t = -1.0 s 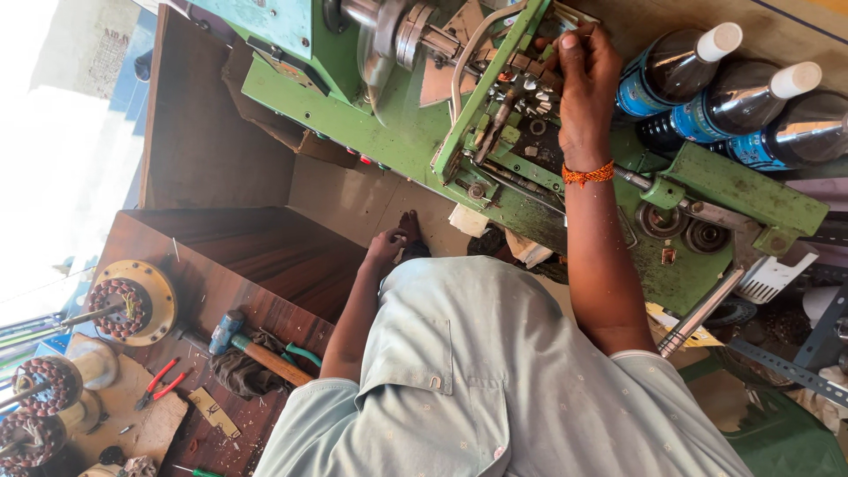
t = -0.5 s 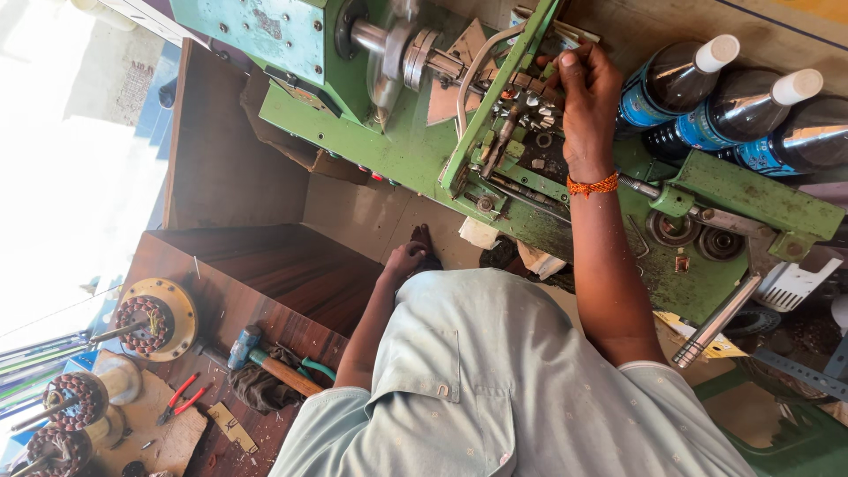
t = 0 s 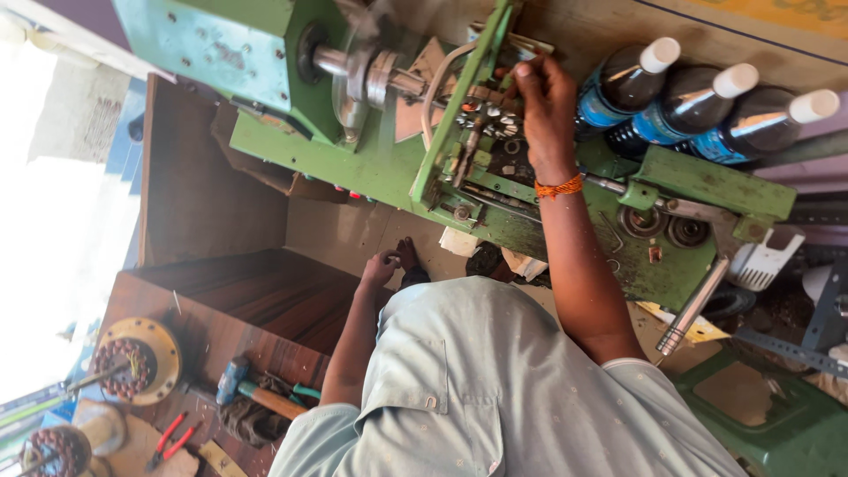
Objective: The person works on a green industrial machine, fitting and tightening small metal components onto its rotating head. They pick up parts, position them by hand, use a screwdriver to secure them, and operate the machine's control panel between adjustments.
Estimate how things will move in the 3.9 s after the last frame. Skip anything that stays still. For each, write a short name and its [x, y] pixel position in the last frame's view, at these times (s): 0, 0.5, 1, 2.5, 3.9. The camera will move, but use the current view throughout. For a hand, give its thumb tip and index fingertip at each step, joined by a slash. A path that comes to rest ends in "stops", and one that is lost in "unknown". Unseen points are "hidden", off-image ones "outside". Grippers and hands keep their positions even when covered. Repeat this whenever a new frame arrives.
left hand: [406, 252]/[408, 245] [421, 257]/[420, 248] [418, 251]/[419, 249] [473, 72]/[480, 70] [482, 62]/[477, 63]
right hand: [520, 66]/[515, 72] [517, 69]/[508, 80] [498, 70]/[487, 79] [494, 28]/[499, 21] [491, 55]/[487, 52]

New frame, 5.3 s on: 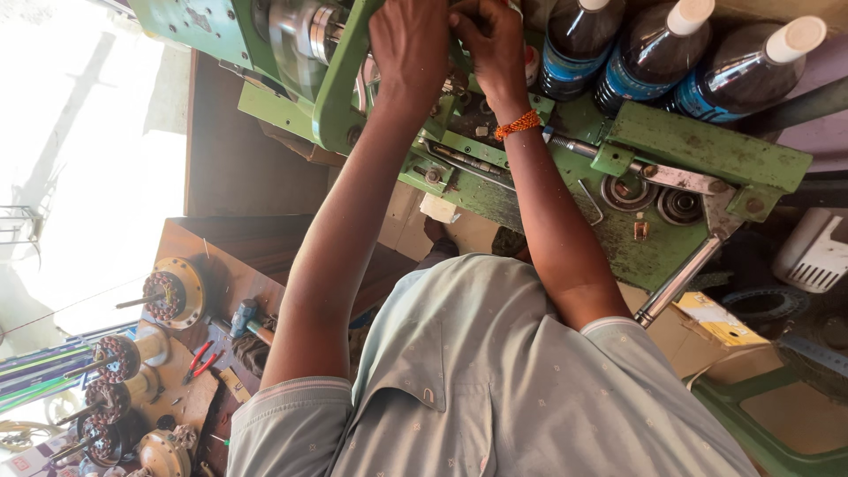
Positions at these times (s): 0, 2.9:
left hand: outside [437, 18]/[444, 9]
right hand: [444, 6]/[440, 7] outside

